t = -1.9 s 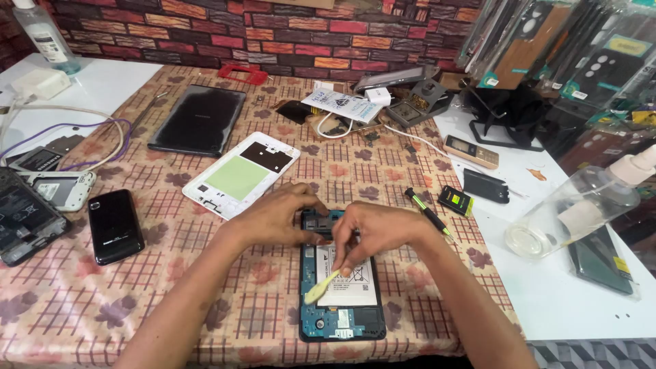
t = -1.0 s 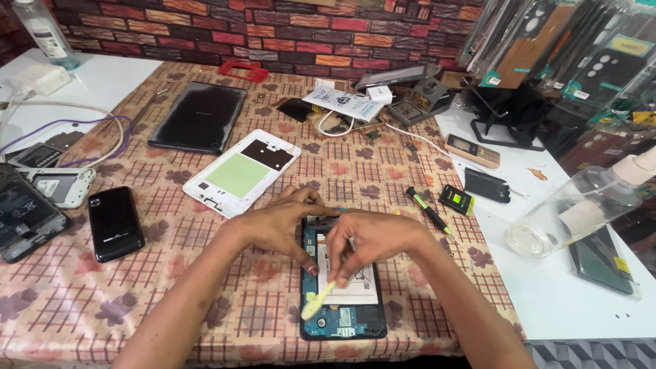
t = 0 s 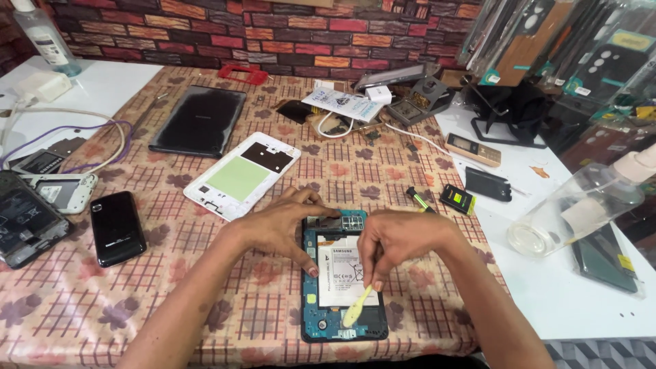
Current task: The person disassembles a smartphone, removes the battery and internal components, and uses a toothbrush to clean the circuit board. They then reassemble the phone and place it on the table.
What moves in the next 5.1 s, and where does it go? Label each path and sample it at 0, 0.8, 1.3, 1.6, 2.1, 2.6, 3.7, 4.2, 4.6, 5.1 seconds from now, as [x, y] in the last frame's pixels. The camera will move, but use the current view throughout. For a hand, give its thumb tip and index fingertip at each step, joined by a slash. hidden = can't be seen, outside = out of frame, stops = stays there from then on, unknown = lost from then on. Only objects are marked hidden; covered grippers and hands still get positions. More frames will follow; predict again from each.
yellow and orange toothbrush: [370, 285] [373, 282] [382, 294] [347, 286] [354, 299] [340, 271] [375, 174] [374, 175] [376, 206] [376, 247]
blue C-shaped circuit board: [311, 281] [311, 281] [311, 281] [311, 281] [311, 281] [311, 281] [309, 261] [277, 225] [277, 214] [281, 249]
left hand: [303, 284]/[335, 215] [304, 281]/[336, 214] [305, 280]/[336, 215] [305, 281]/[335, 216] [307, 280]/[336, 215] [314, 229]/[332, 210] [327, 216]/[334, 175] [320, 192]/[336, 163] [325, 214]/[352, 210] [310, 241]/[319, 243]
right hand: [381, 285]/[372, 280] [382, 288]/[367, 281] [391, 296]/[377, 293] [358, 291]/[347, 283] [355, 307]/[344, 303] [344, 276]/[342, 271] [375, 175]/[371, 172] [371, 177]/[367, 170] [382, 213]/[370, 200] [382, 255]/[368, 247]

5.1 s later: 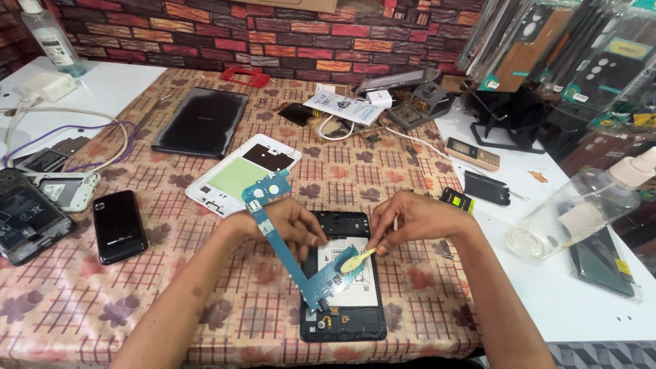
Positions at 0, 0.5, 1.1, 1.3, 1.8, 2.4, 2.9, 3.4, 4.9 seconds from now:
yellow and orange toothbrush: [377, 248] [378, 241] [390, 260] [384, 261] [392, 258] [373, 255] [331, 283] [346, 283] [368, 200]
blue C-shaped circuit board: [282, 250] [282, 238] [290, 257] [288, 258] [288, 258] [288, 258] [288, 259] [288, 261] [303, 261]
left hand: [311, 242]/[320, 244] [269, 170]/[281, 169] [305, 233]/[299, 192] [306, 234]/[300, 191] [306, 235]/[298, 191] [306, 235]/[299, 193] [307, 234]/[300, 198] [309, 236]/[304, 194] [307, 206]/[302, 160]
right hand: [383, 256]/[369, 248] [381, 249]/[371, 241] [396, 264]/[386, 260] [391, 266]/[382, 260] [397, 264]/[385, 258] [382, 260]/[372, 253] [341, 286]/[330, 280] [352, 289]/[345, 285] [371, 205]/[365, 199]

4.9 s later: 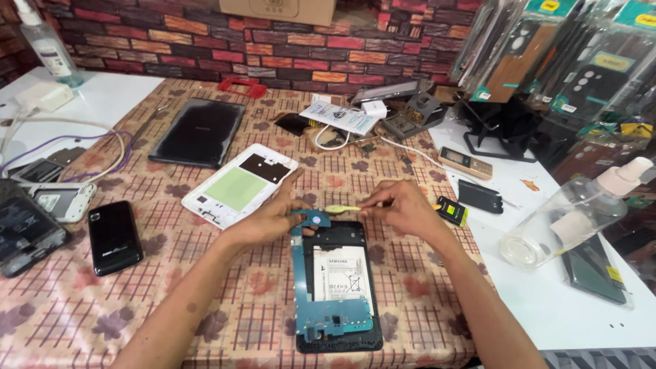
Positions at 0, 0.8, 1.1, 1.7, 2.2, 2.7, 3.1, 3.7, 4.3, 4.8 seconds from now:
yellow and orange toothbrush: [364, 208] [362, 211] [346, 206] [343, 216] [343, 220] [338, 234] [356, 236] [391, 275] [401, 265] [405, 264]
blue C-shaped circuit board: [299, 270] [298, 267] [325, 262] [336, 271] [337, 272] [342, 272] [341, 271] [337, 271] [332, 263] [332, 269]
left hand: [304, 214]/[299, 169] [302, 218]/[303, 172] [295, 239]/[298, 166] [301, 244]/[314, 177] [307, 248]/[321, 200] [306, 251]/[322, 201] [303, 245]/[324, 204] [300, 242]/[326, 200] [295, 238]/[316, 205] [296, 239]/[320, 206]
right hand: [367, 214]/[362, 207] [367, 217]/[361, 211] [349, 214]/[342, 206] [344, 219]/[340, 211] [346, 226]/[341, 220] [340, 243]/[335, 235] [363, 244]/[356, 238] [400, 280]/[383, 273] [407, 271]/[397, 264] [411, 269]/[401, 262]

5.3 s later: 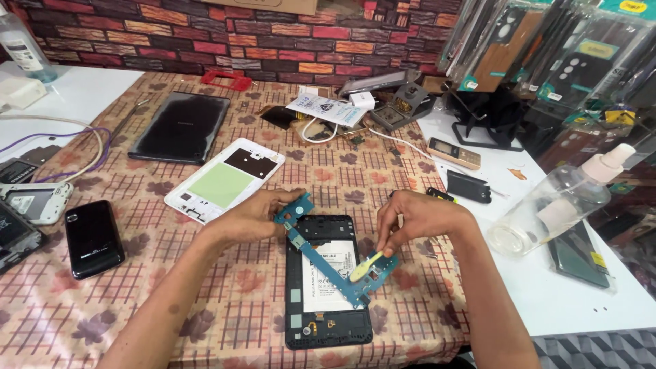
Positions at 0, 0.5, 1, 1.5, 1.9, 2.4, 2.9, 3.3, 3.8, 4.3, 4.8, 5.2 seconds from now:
yellow and orange toothbrush: [382, 252] [409, 244] [405, 206] [362, 249] [355, 246] [356, 247] [351, 248] [352, 248] [365, 200] [350, 216] [351, 228] [344, 227]
blue C-shaped circuit board: [322, 263] [323, 260] [318, 260] [314, 262] [316, 261] [314, 262] [311, 262] [311, 263] [301, 201] [282, 260] [288, 280] [286, 282]
left hand: [285, 235]/[307, 199] [284, 232]/[306, 194] [283, 233]/[306, 193] [282, 232]/[301, 198] [283, 235]/[299, 205] [278, 233]/[300, 193] [279, 232]/[301, 193] [279, 231]/[300, 197] [263, 161]/[271, 136] [296, 215]/[304, 204] [301, 245]/[311, 220] [296, 246]/[307, 210]
right hand: [391, 257]/[380, 249] [419, 249]/[407, 242] [406, 214]/[396, 206] [371, 278]/[364, 252] [374, 272]/[366, 254] [372, 273]/[363, 258] [366, 275]/[362, 262] [370, 275]/[362, 261] [361, 229]/[353, 217] [337, 243]/[330, 229] [347, 258]/[331, 237] [339, 250]/[330, 233]

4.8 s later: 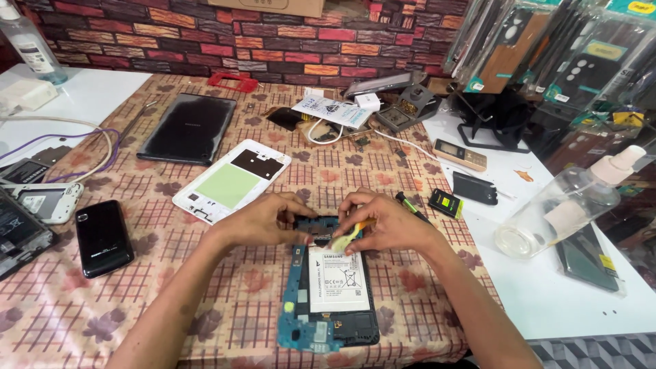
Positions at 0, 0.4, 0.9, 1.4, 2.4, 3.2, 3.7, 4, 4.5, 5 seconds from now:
yellow and orange toothbrush: [357, 229] [349, 228] [343, 225] [338, 229] [367, 213] [398, 199] [407, 214] [408, 214] [391, 224] [389, 229]
left hand: [307, 246]/[316, 220] [301, 246]/[313, 210] [300, 247]/[311, 214] [300, 236]/[309, 216] [308, 240]/[322, 231] [331, 259]/[318, 238] [320, 227]/[316, 218] [311, 221]/[311, 213] [319, 241]/[321, 235] [319, 240]/[324, 232]
right hand: [352, 259]/[337, 238] [344, 251]/[336, 234] [350, 240]/[338, 228] [337, 244]/[326, 234] [370, 221]/[348, 206] [396, 217]/[391, 184] [429, 203]/[432, 201] [402, 215]/[409, 197] [407, 226]/[388, 222] [404, 229]/[384, 226]

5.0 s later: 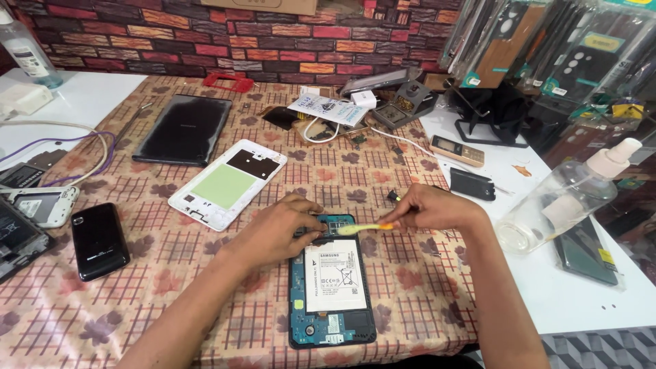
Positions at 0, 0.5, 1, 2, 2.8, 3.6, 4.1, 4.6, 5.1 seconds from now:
yellow and orange toothbrush: [385, 227] [386, 222] [382, 225] [387, 208] stops
black and green screwdriver: [394, 197] [394, 197] [394, 197] [408, 208] [384, 191] [383, 185] [343, 174] [321, 175] [322, 177]
left hand: [316, 239]/[321, 230] [317, 238]/[319, 230] [316, 238]/[322, 230] [302, 219]/[306, 212] [316, 235]/[323, 225] [298, 218]/[304, 210] [295, 220]/[303, 202] [295, 222]/[300, 197] [295, 219]/[300, 210]
right hand: [401, 226]/[380, 223] [404, 222]/[379, 219] [394, 226]/[373, 222] [406, 213]/[404, 202] [379, 183]/[382, 154] [380, 177]/[392, 148] [341, 166]/[360, 140] [318, 167]/[338, 140] [320, 168]/[340, 142]

